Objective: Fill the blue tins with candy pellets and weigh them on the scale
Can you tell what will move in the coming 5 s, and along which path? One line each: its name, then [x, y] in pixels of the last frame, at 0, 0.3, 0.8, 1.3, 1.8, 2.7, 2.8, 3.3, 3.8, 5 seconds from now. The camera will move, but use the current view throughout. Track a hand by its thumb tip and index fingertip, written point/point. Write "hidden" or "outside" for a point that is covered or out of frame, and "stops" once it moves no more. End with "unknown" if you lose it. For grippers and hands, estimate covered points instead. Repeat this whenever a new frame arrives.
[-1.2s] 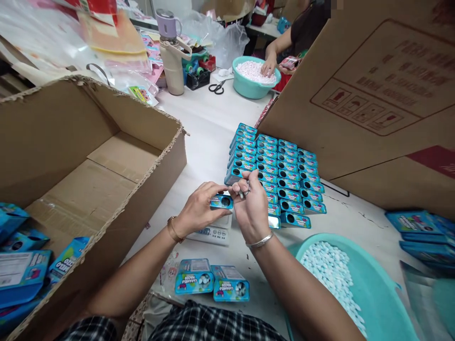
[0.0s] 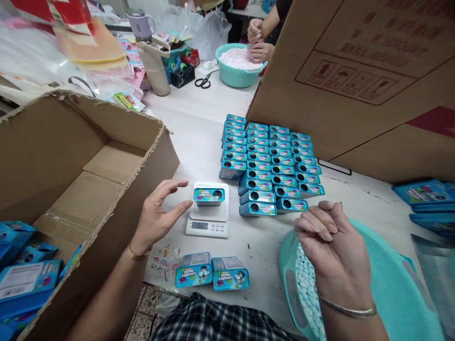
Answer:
blue candy tin: [209, 196] [209, 196] [210, 197] [223, 207] [221, 209] [212, 199] [212, 199] [212, 199] [212, 198] [196, 150]
left hand: [190, 200]/[188, 184] [206, 205]/[205, 183] [208, 204]/[205, 190] [217, 212]/[233, 196] [216, 213]/[232, 196] [200, 208]/[193, 176] [201, 208]/[195, 178] [208, 212]/[206, 179] [211, 211]/[206, 183] [200, 155]/[192, 148]
right hand: [331, 204]/[333, 208] [306, 193]/[303, 200] [263, 190]/[258, 197] [247, 197]/[244, 198] [240, 197]/[240, 195] [256, 195]/[253, 195] [257, 194]/[254, 195] [258, 194]/[255, 195] [230, 192]/[224, 196] [367, 254]/[341, 242]

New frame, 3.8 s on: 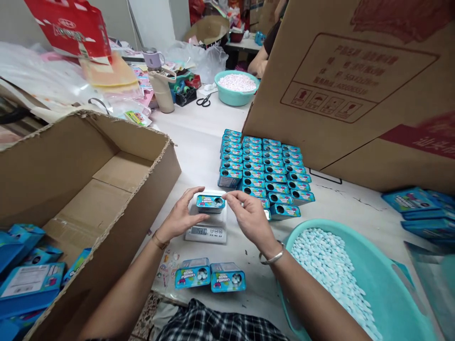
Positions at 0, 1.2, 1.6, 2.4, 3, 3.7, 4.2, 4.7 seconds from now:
blue candy tin: [210, 203] [197, 160] [197, 155] [203, 156] stops
blue candy tin: [193, 275] [193, 275] [193, 275] [193, 280] [208, 203] stops
left hand: [209, 215]/[205, 189] [200, 165]/[193, 158] [209, 152]/[196, 149] [196, 293]/[195, 264] [215, 209]/[213, 197] [187, 202]/[187, 185] [214, 215]/[207, 188] [210, 210]/[208, 198]
right hand: [226, 195]/[221, 199] [345, 249]/[326, 241] [351, 254]/[331, 245] [327, 251]/[320, 246] [293, 269]/[298, 250] [346, 268]/[357, 273] [275, 197]/[282, 204] [287, 201]/[288, 208]

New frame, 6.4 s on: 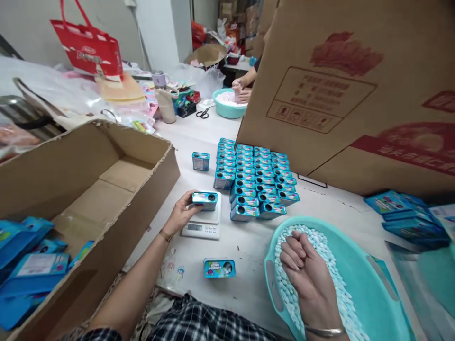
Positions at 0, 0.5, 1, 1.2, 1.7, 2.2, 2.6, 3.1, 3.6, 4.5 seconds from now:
blue candy tin: [205, 200] [204, 198] [204, 198] [204, 198] [204, 200] [188, 164] [195, 163] [199, 164] [204, 164] [203, 167]
blue candy tin: [220, 269] [220, 269] [220, 269] [220, 269] [220, 269] [220, 269] [220, 269] [220, 269] [220, 269] [199, 236]
left hand: [203, 205]/[200, 192] [167, 209]/[163, 197] [182, 205]/[180, 194] [190, 204]/[188, 192] [203, 208]/[202, 185] [193, 170]/[186, 164] [201, 165]/[195, 165] unknown
right hand: [298, 232]/[300, 237] [302, 226]/[299, 232] [238, 192]/[237, 201] [208, 191]/[210, 197] [271, 197]/[265, 200] [334, 250]/[325, 248] [337, 255]/[328, 254] [345, 258]/[332, 257] [351, 262]/[336, 260] [286, 259]/[285, 257]

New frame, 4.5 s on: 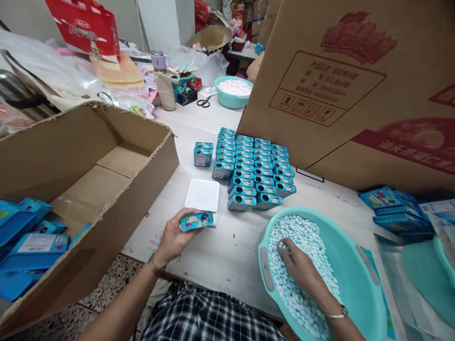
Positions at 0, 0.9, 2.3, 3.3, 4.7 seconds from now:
blue candy tin: [196, 222] [202, 182] [202, 182] [199, 182] [200, 172]
left hand: [203, 227]/[199, 213] [175, 183]/[170, 164] [189, 184]/[185, 169] [193, 189]/[191, 174] [188, 185]/[186, 174]
right hand: [279, 246]/[278, 244] [309, 215]/[312, 218] [248, 155]/[248, 159] [209, 176]/[208, 181] [281, 195]/[283, 186]

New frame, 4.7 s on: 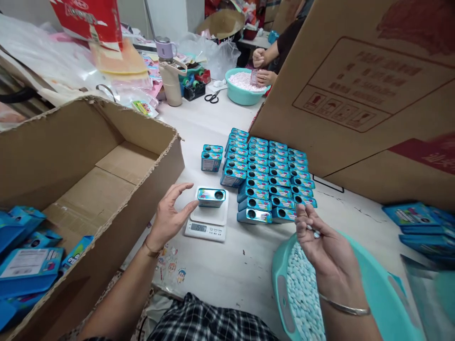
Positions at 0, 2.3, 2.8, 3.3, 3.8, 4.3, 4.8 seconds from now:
bunch of blue tins: hidden outside [62, 318] hidden [340, 327] [315, 339] [257, 255]
left hand: [196, 201]/[194, 186] [28, 190]/[5, 189] unknown

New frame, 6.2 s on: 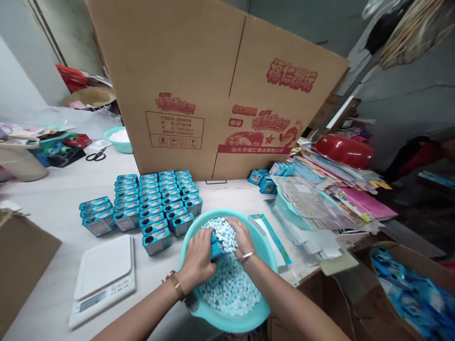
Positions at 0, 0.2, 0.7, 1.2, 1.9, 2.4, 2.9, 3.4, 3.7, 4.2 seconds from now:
bunch of blue tins: [215, 247] [215, 243] [214, 244] [217, 243] [219, 258] [225, 235] [219, 239] [221, 245] [215, 239] [213, 251]
left hand: [214, 258]/[216, 230] [215, 255]/[213, 227] [212, 255]/[212, 226] [215, 253]/[214, 223] [215, 272]/[225, 237] [222, 252]/[217, 223] [217, 250]/[216, 225] [219, 255]/[218, 227] [218, 256]/[213, 225] [211, 259]/[214, 233]
right hand: [227, 218]/[225, 218] [227, 213]/[225, 215] [223, 214]/[222, 218] [230, 213]/[224, 216] [237, 240]/[240, 242] [236, 214]/[233, 217] [230, 212]/[226, 217] [227, 212]/[220, 218] [242, 213]/[229, 217] [216, 261]/[215, 251]

